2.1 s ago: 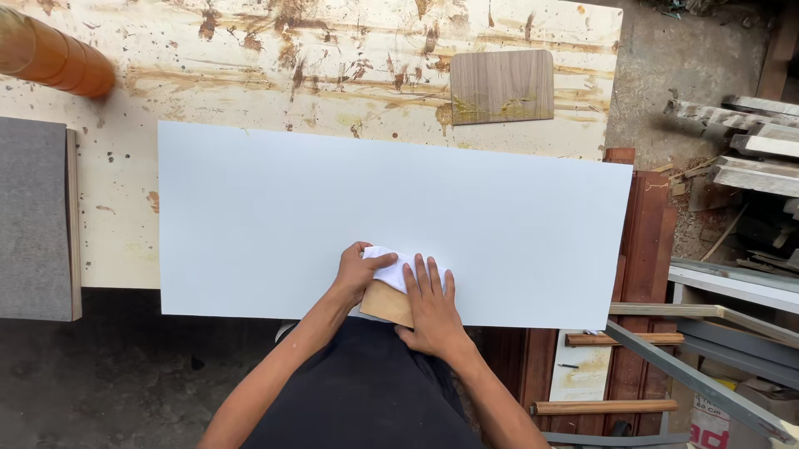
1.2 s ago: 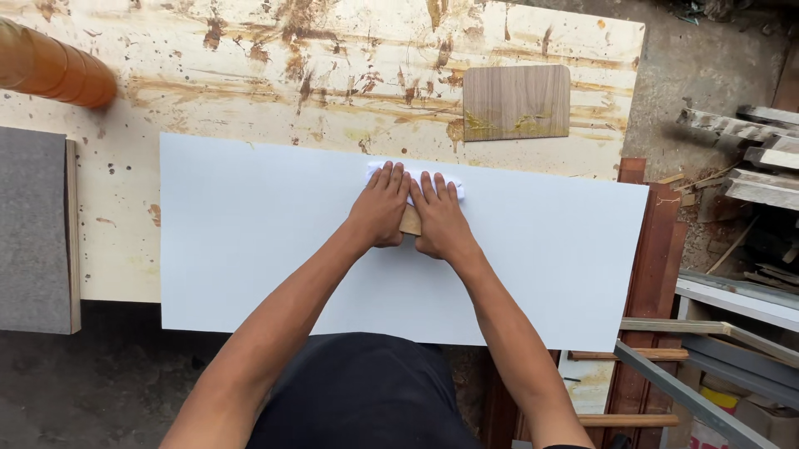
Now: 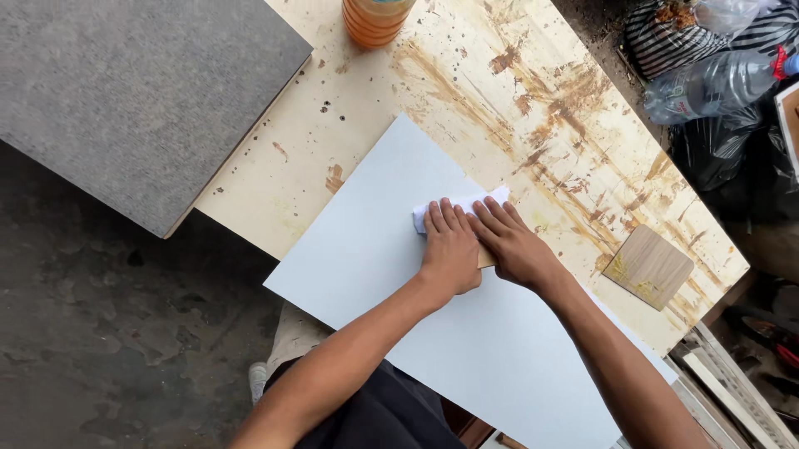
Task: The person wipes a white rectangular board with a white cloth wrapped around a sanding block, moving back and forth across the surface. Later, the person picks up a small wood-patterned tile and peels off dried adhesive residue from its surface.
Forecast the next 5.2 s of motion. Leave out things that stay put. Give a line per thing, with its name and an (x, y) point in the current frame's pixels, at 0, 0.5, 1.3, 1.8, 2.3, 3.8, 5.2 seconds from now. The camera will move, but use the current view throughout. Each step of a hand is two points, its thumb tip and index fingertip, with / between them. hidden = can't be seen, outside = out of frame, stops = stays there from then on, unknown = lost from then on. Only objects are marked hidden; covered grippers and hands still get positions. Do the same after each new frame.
white cloth: (462, 206) (426, 156) (356, 234) (380, 189) (324, 264) (391, 346) (311, 287)
wooden sanding block: (483, 252) (438, 202) (325, 269) (353, 220) (295, 298) (414, 378) (331, 309)
left hand: (468, 264)/(457, 211) (419, 211)/(419, 157) (298, 281)/(331, 230) (331, 232)/(356, 178) (277, 313)/(303, 257) (417, 397)/(381, 357) (331, 329)/(305, 299)
right hand: (504, 250)/(468, 218) (464, 205)/(430, 166) (348, 290)/(342, 237) (370, 243)/(365, 189) (315, 313)/(309, 266) (428, 365)/(388, 358) (352, 299)/(306, 300)

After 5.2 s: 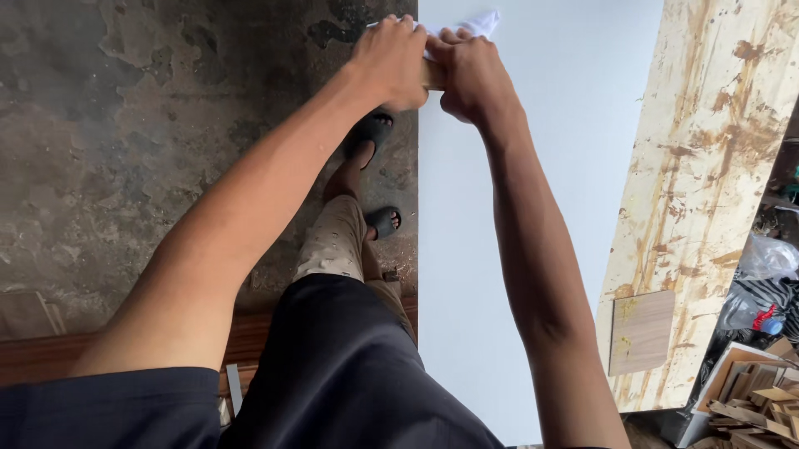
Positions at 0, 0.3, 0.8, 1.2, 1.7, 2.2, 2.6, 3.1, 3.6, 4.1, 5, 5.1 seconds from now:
white cloth: (447, 27) (443, 194) (503, 170) (572, 123) (534, 151) (538, 149) (543, 147) (547, 144) (599, 103) (622, 63) (577, 331) (579, 369)
wooden sanding block: (432, 74) (438, 240) (466, 201) (531, 150) (497, 159) (500, 156) (504, 152) (510, 155) (571, 129) (595, 85) (576, 305) (579, 347)
left hand: (417, 89)/(421, 40) (422, 253)/(430, 195) (448, 199)/(493, 164) (519, 141)/(569, 115) (604, 101)/(614, 104) (616, 92)/(613, 102) (615, 109)/(611, 106) (644, 60)/(638, 68) outside outside (609, 110)/(620, 107) (607, 107)/(618, 105)
right hand: (457, 86)/(422, 41) (450, 239)/(434, 205) (473, 225)/(494, 176) (519, 181)/(556, 127) (500, 207)/(530, 154) (494, 203)/(537, 154) (498, 201)/(542, 152) (512, 203)/(549, 151) (596, 165)/(600, 110) (612, 128)/(624, 70) (544, 316)/(572, 326) (549, 357)/(571, 365)

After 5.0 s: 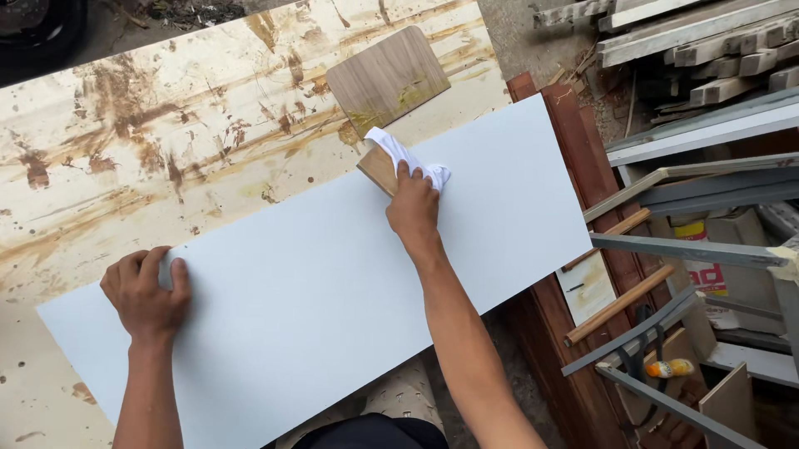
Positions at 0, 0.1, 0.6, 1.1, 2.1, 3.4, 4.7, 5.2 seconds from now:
white cloth: (407, 157) (447, 133) (423, 184) (381, 212) (503, 199) (526, 253) (490, 272) (473, 280)
wooden sanding block: (381, 170) (425, 142) (398, 202) (344, 230) (503, 228) (522, 281) (480, 289) (463, 295)
left hand: (173, 261)/(165, 251) (172, 263)/(164, 251) (290, 205)/(275, 206) (250, 233)/(234, 232) (435, 170)/(425, 145) (434, 155)/(417, 144) (264, 372)/(255, 346) (264, 369)/(255, 344)
right hand: (404, 200)/(404, 163) (446, 174)/(446, 141) (422, 227)/(419, 195) (368, 254)/(374, 220) (531, 228)/(507, 207) (549, 289)/(530, 264) (497, 321)/(496, 284) (475, 331)/(479, 294)

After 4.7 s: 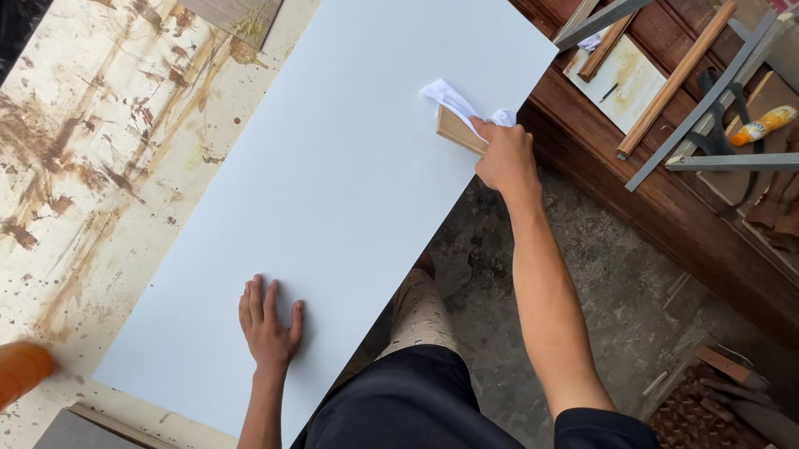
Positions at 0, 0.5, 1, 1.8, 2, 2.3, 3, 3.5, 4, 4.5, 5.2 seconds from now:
white cloth: (462, 107) (449, 126) (511, 25) (361, 269) (352, 290) (360, 293) (438, 147) (490, 50) (349, 286) (312, 326) (379, 226)
wooden sanding block: (461, 131) (445, 146) (508, 48) (339, 287) (325, 310) (325, 309) (416, 158) (485, 70) (340, 303) (345, 302) (399, 191)
left hand: (295, 302)/(273, 284) (293, 299)/(271, 282) (293, 298)/(272, 282) (341, 349)/(338, 320) (336, 350)/(337, 314) (331, 347)/(334, 311) (345, 365)/(341, 333) (344, 364)/(338, 332) (324, 392)/(310, 364) (314, 347)/(273, 309) outside/(237, 391)
right hand: (493, 155)/(475, 117) (474, 176)/(463, 137) (537, 83)/(528, 43) (366, 305)/(361, 275) (349, 319)/(348, 299) (347, 317)/(352, 299) (448, 184)/(436, 156) (516, 104)/(505, 68) (365, 328)/(358, 291) (371, 319)/(365, 285) (378, 167)/(425, 173)

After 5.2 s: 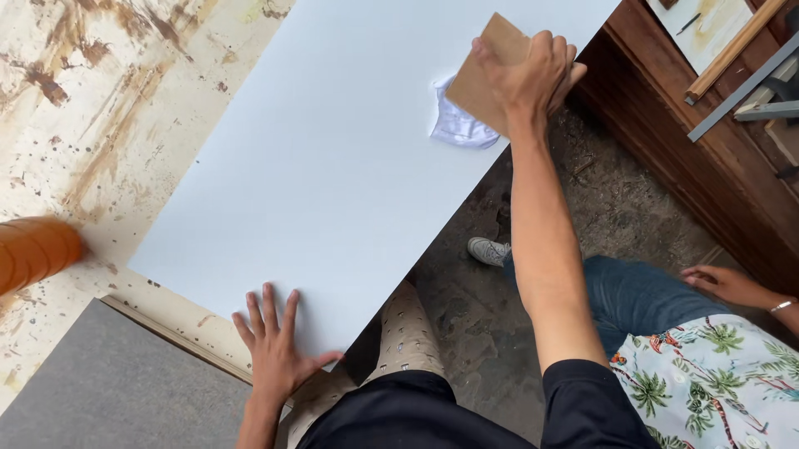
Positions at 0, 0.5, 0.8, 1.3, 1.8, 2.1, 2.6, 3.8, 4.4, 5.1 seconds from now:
white cloth: (459, 121) (357, 269) (321, 320) (305, 353) (316, 372) (317, 372) (315, 360) (195, 260) (229, 323) (178, 301)
wooden sanding block: (491, 77) (380, 236) (340, 287) (317, 316) (320, 336) (320, 335) (316, 318) (142, 224) (190, 290) (129, 270)
left hand: (343, 358)/(292, 291) (343, 363)/(310, 295) (338, 364)/(305, 292) (331, 350)/(273, 301) (328, 351)/(295, 291) (329, 349)/(292, 286) (333, 355)/(288, 295) (313, 354)/(259, 306) (329, 325)/(270, 320) (275, 326)/(262, 337)
right hand: (474, 40)/(523, 58) (355, 223)/(413, 220) (311, 283)/(369, 265) (285, 317)/(342, 294) (289, 335)/(343, 317) (287, 333)/(341, 315) (283, 314)/(335, 295) (100, 241)/(133, 182) (161, 307)/(180, 256) (89, 278)/(120, 234)

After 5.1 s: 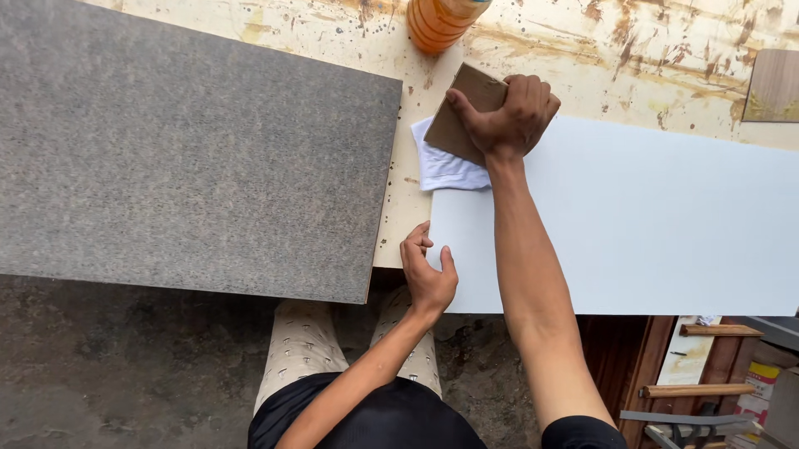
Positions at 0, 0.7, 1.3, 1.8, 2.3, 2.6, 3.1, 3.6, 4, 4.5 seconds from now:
white cloth: (447, 165) (447, 213) (440, 310) (549, 316) (697, 287) (627, 218) (616, 165) (790, 192) (790, 198) (595, 195)
wooden sanding block: (468, 115) (452, 164) (429, 279) (513, 326) (680, 277) (603, 206) (592, 151) outside (798, 177) (570, 184)
left hand: (443, 251)/(432, 248) (436, 296)/(427, 293) (415, 307)/(410, 298) (413, 297)/(395, 288) (493, 263)/(451, 264) (497, 262)/(454, 264) (482, 266)/(438, 271) (604, 214)/(590, 198) (541, 205)/(486, 217) (496, 232)/(462, 220)
right hand: (453, 88)/(504, 98) (431, 147)/(485, 136) (402, 286)/(442, 249) (502, 349)/(514, 300) (666, 295)/(694, 256) (588, 226)/(610, 176) (582, 175)/(590, 116) (786, 181)/outside (779, 189)/outside (557, 209)/(570, 150)

